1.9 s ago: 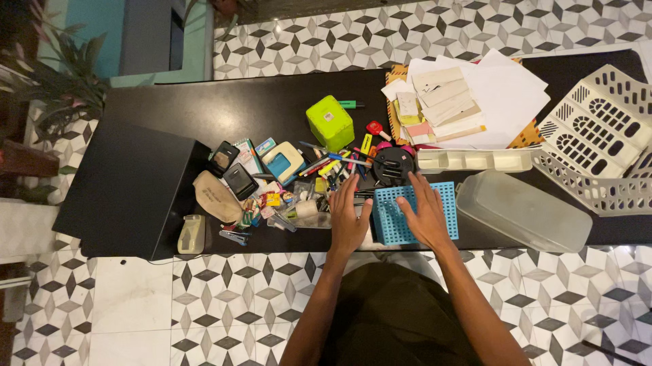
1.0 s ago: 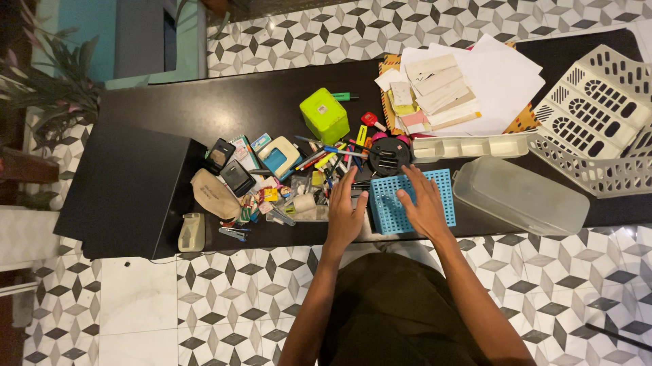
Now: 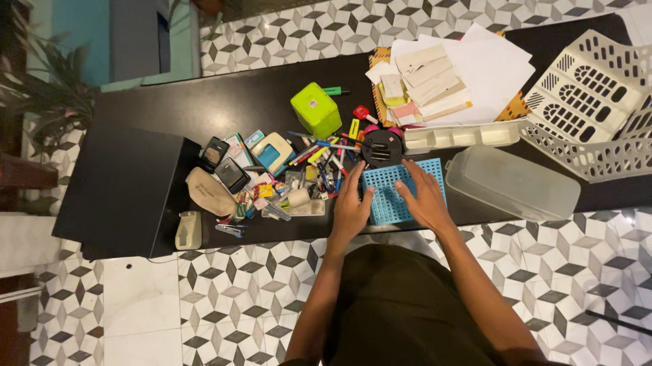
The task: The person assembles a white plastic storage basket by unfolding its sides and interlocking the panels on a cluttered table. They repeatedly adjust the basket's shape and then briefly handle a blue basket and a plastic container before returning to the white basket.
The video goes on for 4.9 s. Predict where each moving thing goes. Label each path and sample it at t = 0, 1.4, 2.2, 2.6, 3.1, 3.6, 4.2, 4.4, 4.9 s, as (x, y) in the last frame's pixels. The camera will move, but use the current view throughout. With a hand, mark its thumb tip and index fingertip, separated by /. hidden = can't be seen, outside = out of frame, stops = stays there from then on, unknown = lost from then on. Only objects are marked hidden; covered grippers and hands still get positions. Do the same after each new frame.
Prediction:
white plastic rack base with folding sides: (578, 102) (578, 102) (578, 102) (601, 86) (597, 79) (567, 101) (577, 93) (576, 91) (599, 106)
white slatted plastic panel: (638, 122) (638, 122) (638, 122) (638, 122) outside outside outside outside outside
left hand: (371, 188)/(361, 163) (437, 145)/(444, 123) (528, 138)/(541, 117) (568, 137)/(567, 133) (589, 143)/(587, 140) (522, 133)/(534, 109) (530, 137)/(544, 102) (536, 133)/(543, 102) (554, 152)/(560, 128)
right hand: (397, 184)/(406, 161) (492, 166)/(504, 154) (622, 195)/(626, 192) outside/(619, 161) outside outside outside outside outside

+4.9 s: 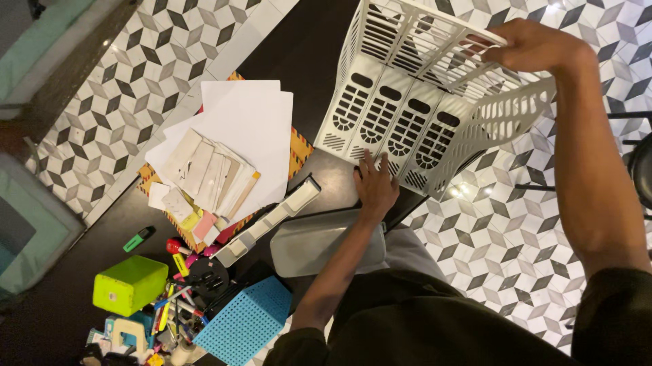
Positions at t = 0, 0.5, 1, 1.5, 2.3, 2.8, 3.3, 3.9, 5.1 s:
white plastic rack base with folding sides: (391, 125) (396, 125) (395, 121) (393, 118) (397, 117) (395, 117) (389, 112) (385, 114) (370, 110)
white slatted plastic panel: (440, 51) (440, 47) (441, 41) (436, 30) (438, 35) (432, 32) (418, 30) (421, 18) (434, 4)
left hand: (395, 179)/(383, 153) (386, 163)/(381, 138) (386, 153)/(379, 124) (388, 152)/(379, 122) (329, 123)/(321, 108) (328, 132)/(324, 122) (351, 117)/(331, 90) (324, 136)/(318, 97) (399, 145)/(384, 107)
right hand: (488, 59)/(478, 49) (483, 47)/(472, 39) (488, 38)/(475, 27) (478, 28)/(484, 21) (488, 32)/(501, 21) (471, 29)/(475, 15) (453, 21)/(453, 12) (457, 7)/outside outside

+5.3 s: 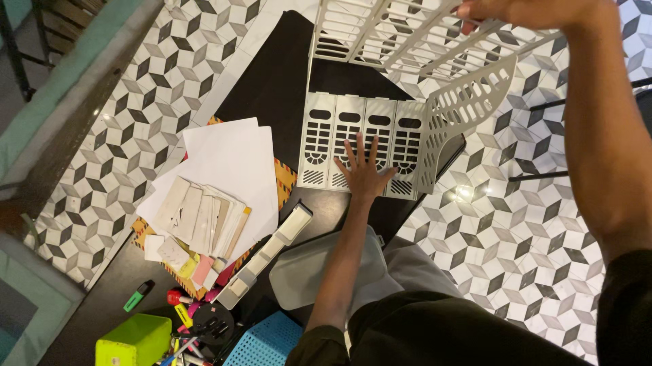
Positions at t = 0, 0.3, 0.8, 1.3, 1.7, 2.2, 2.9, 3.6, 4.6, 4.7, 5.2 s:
white plastic rack base with folding sides: (362, 143) (360, 141) (354, 147) (419, 211) (419, 211) (419, 211) (419, 211) (398, 177) (394, 155) stops
white slatted plastic panel: (418, 33) (445, 12) outside (423, 14) (386, 84) (403, 92) (440, 96) (533, 4) (425, 62) (418, 64) (420, 51)
left hand: (397, 171)/(375, 137) (395, 170)/(374, 135) (375, 154)/(355, 130) (341, 129)/(334, 107) (300, 160)/(301, 141) (290, 149)/(291, 126) (337, 100)/(342, 80) (327, 96)/(301, 74) (323, 80)/(318, 62) stops
right hand: (460, 12)/(462, 20) outside outside (479, 71)/(452, 48) (474, 106)/(465, 106) (503, 114)/(498, 109) (524, 75)/(512, 50) outside (448, 35)/(438, 38) (448, 37)/(437, 38) (447, 31)/(434, 26)

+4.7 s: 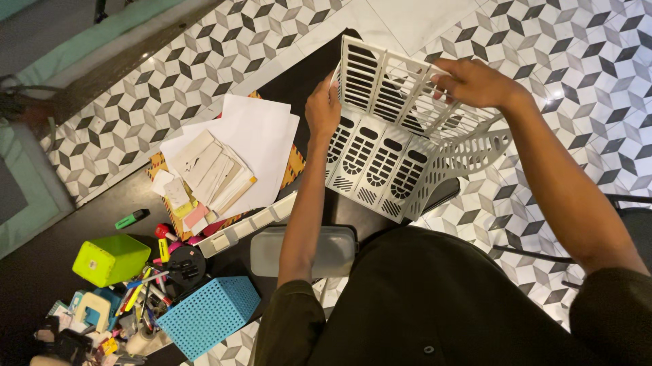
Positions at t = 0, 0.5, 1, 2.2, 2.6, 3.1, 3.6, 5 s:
white slatted plastic panel: (410, 94) (415, 84) (403, 97) (406, 101) (412, 99) (427, 95) (426, 107) (429, 108)
left hand: (334, 84)/(335, 69) (333, 84)/(334, 69) (330, 85)/(329, 72) (372, 72)/(375, 55) (368, 65)/(365, 59) (383, 64)/(384, 55) (385, 72)/(388, 65) (387, 75)/(389, 69)
right hand: (437, 79)/(431, 78) (438, 74)/(432, 69) (422, 89)/(414, 80) (414, 100)/(407, 84) (489, 135)/(511, 104) (473, 154)/(479, 138) (477, 152)/(485, 136) (484, 148)/(495, 130)

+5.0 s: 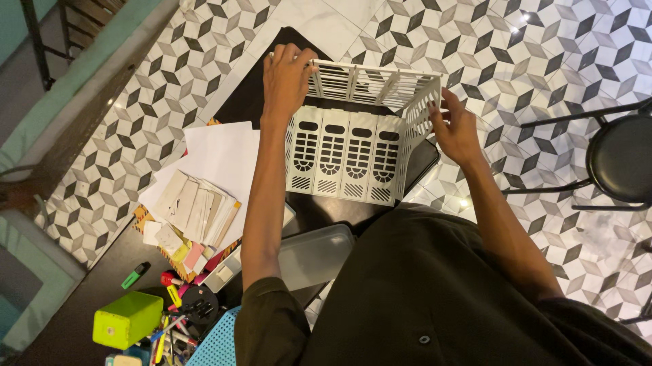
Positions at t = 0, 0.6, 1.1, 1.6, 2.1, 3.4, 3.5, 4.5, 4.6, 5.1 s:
white plastic rack base with folding sides: (345, 155) (390, 142) (411, 138) (420, 131) (422, 129) stops
white slatted plastic panel: (367, 85) (375, 75) (374, 86) (367, 85) (371, 77) (369, 81) (368, 82) (369, 77) (369, 77) (378, 75)
left hand: (316, 67)/(316, 61) (328, 88)/(328, 81) (328, 106)/(325, 99) (347, 92)/(335, 87) (395, 38)/(390, 39) (413, 28)/(413, 13) (410, 32)/(414, 15) (420, 20)/(423, 9) (420, 21)/(423, 11) (431, 11)/(434, 4)
right hand: (434, 109)/(441, 88) (443, 52)/(434, 37) (440, 37)/(428, 28) (447, 38)/(434, 32) (448, 34)/(435, 30) (442, 37)/(439, 38) (443, 35)/(440, 37) (442, 31)/(442, 34) (443, 31)/(440, 28) (454, 30)/(445, 15)

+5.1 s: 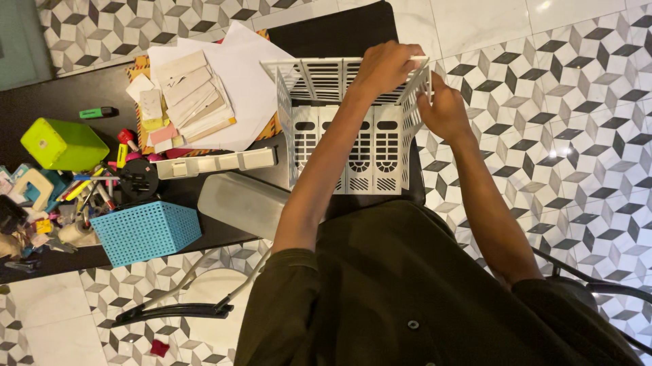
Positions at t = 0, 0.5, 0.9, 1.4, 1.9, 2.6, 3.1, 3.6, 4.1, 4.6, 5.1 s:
white slatted plastic panel: (342, 80) (350, 79) (350, 78) (349, 77) (350, 78) (353, 77) (350, 82) (350, 83) (348, 89) (346, 90) (322, 57)
left hand: (416, 63)/(422, 59) (425, 60)/(434, 51) (425, 60)/(436, 51) (414, 65)/(430, 52) (415, 65)/(432, 51) (425, 65)/(437, 56) (423, 72)/(435, 65) (425, 81)/(433, 70) (421, 89)/(431, 73) (411, 85)/(429, 53) (291, 68)/(264, 30)
right hand: (421, 93)/(424, 75) (425, 122)/(423, 121) (426, 124)/(425, 124) (425, 124)/(424, 126) (425, 126)/(423, 127) (422, 125)/(422, 129) (421, 125)/(421, 130) (421, 126)/(422, 128) (419, 127)/(420, 128) (398, 137)/(422, 95) (371, 67)/(385, 13)

